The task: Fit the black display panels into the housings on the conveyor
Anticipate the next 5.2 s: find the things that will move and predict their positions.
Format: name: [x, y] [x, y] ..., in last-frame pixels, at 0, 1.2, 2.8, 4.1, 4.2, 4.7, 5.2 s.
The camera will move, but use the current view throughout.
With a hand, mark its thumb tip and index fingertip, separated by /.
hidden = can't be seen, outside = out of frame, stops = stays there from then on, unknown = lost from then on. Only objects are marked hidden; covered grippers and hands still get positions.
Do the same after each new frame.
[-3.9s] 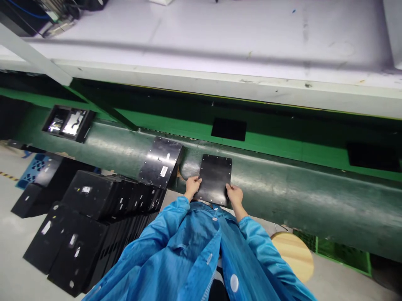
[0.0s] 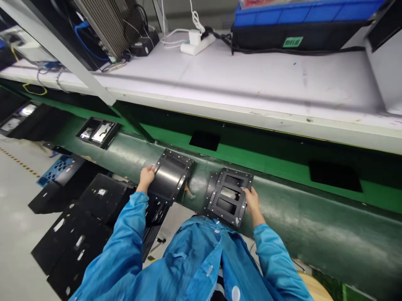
black slotted housing frame: [231, 196] [221, 193] [222, 216] [221, 196] stops
glossy black display panel: [204, 140] hidden [228, 188] [221, 196] stops
right hand: [243, 188]/[242, 187] [227, 188]/[235, 189] [238, 215]/[237, 204] [232, 204]/[232, 211] [233, 204]/[232, 211] [228, 215]/[234, 215] [228, 217]/[233, 220]

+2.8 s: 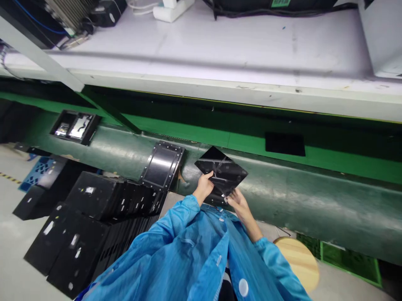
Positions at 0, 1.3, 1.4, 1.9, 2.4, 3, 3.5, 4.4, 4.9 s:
black housing cover with two white labels: [162, 166] [162, 166] [162, 166] [162, 166] [162, 166] [162, 166] [162, 166] [164, 160] [182, 172]
black slotted housing frame: [217, 197] [216, 180] stops
glossy black display panel: [220, 171] [216, 179] stops
left hand: [215, 171]/[215, 171] [206, 186]/[202, 185] [206, 189]/[201, 188] [203, 194]/[197, 193] [204, 194]/[200, 191] [207, 175]/[203, 169] [209, 160]/[208, 156] [175, 178]/[164, 164] [175, 180]/[173, 173]
right hand: [231, 195]/[231, 185] [227, 185]/[226, 192] [227, 186]/[227, 192] [223, 196]/[228, 195] [223, 198]/[228, 200] [226, 177]/[231, 173] [227, 162]/[229, 159] [228, 175]/[228, 175] [204, 179]/[202, 181]

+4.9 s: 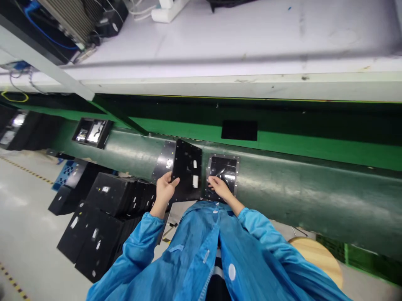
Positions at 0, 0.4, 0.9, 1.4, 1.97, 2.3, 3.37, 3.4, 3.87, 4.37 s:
black housing with plain back: hidden hidden hidden [253, 178] [280, 185] stops
black housing cover with two white labels: [187, 171] [223, 178] [222, 179] [271, 184] [307, 194] stops
black housing cover with one white label: [165, 161] [165, 161] [165, 161] [165, 161] [170, 161] [170, 162] [214, 161] [214, 162] [208, 165] [196, 169]
black slotted housing frame: hidden hidden hidden hidden hidden hidden [215, 159] [215, 158] [211, 164] [214, 173]
left hand: [181, 179]/[179, 173] [213, 181]/[212, 180] [213, 181]/[212, 179] [257, 188]/[259, 183] [169, 160]/[165, 157] [177, 163]/[170, 158] [214, 167]/[216, 162] [214, 167]/[216, 162] [205, 167]/[209, 166] [192, 166]/[194, 167]
right hand: [210, 179]/[208, 180] [233, 177]/[235, 182] [236, 180]/[237, 179] [257, 191]/[269, 185] [245, 180]/[248, 180] [187, 167]/[189, 169] [214, 165]/[217, 163] [214, 165]/[217, 162] [206, 162]/[213, 161] [210, 165]/[214, 163]

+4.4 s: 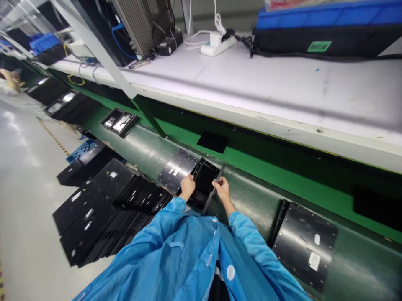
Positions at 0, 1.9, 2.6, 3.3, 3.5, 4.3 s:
black housing cover with one white label: [197, 181] [178, 170] stops
black slotted housing frame: [213, 189] [217, 187] [220, 188] [220, 188] [220, 188] [229, 189]
glossy black display panel: [212, 142] [200, 130] [228, 199] [220, 195] [220, 195] [224, 195]
left hand: [193, 177]/[195, 178] [199, 139]/[195, 138] [212, 212]/[205, 211] [205, 204]/[201, 203] [206, 205]/[201, 203] [206, 209]/[203, 204]
right hand: [211, 180]/[215, 180] [227, 196]/[227, 197] [231, 199]/[231, 200] [224, 194]/[227, 195] [224, 195]/[230, 195] [224, 219]/[230, 221]

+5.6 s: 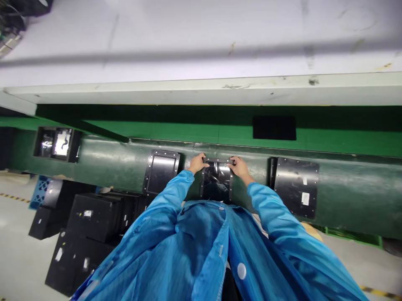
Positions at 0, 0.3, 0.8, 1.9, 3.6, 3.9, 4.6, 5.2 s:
black housing cover with one white label: [162, 172] [162, 172] [162, 172] [213, 186] [302, 192] stops
black slotted housing frame: [217, 181] [215, 173] [213, 190] hidden hidden hidden hidden hidden
black housing cover with white label and yellow dot: hidden hidden hidden [160, 172] [160, 172] [163, 170] [196, 173] [201, 180]
left hand: [208, 166]/[206, 159] [209, 164]/[205, 160] [207, 164]/[205, 160] [205, 184]/[203, 180] [223, 175]/[220, 163] [158, 174]/[146, 173] [189, 178]/[179, 173] [198, 183]/[203, 177]
right hand: [227, 165]/[230, 160] [227, 165]/[230, 161] [228, 161]/[230, 161] [228, 189]/[228, 194] [313, 198]/[324, 199] [246, 187]/[245, 188] unknown

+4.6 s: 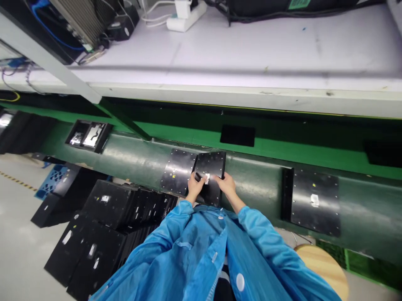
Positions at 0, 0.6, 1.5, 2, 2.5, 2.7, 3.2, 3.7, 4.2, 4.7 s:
black housing cover with white label and yellow dot: [209, 177] [216, 184] [199, 186] [182, 172] [186, 172] [177, 169] stops
black slotted housing frame: hidden [221, 182] [212, 186] [232, 178] [239, 185] [234, 183] [232, 183] [234, 186] stops
glossy black display panel: [237, 135] [237, 135] [237, 135] [237, 135] [237, 135] [237, 135] [213, 124] [234, 179] [246, 191] [241, 189]
left hand: [206, 177]/[196, 173] [218, 180]/[221, 177] [197, 179]/[199, 185] [167, 166]/[169, 170] [182, 149]/[181, 146] [209, 138]/[197, 132] [212, 135]/[209, 136] [225, 189]/[223, 186] [224, 205]/[220, 206] [221, 204]/[215, 202]

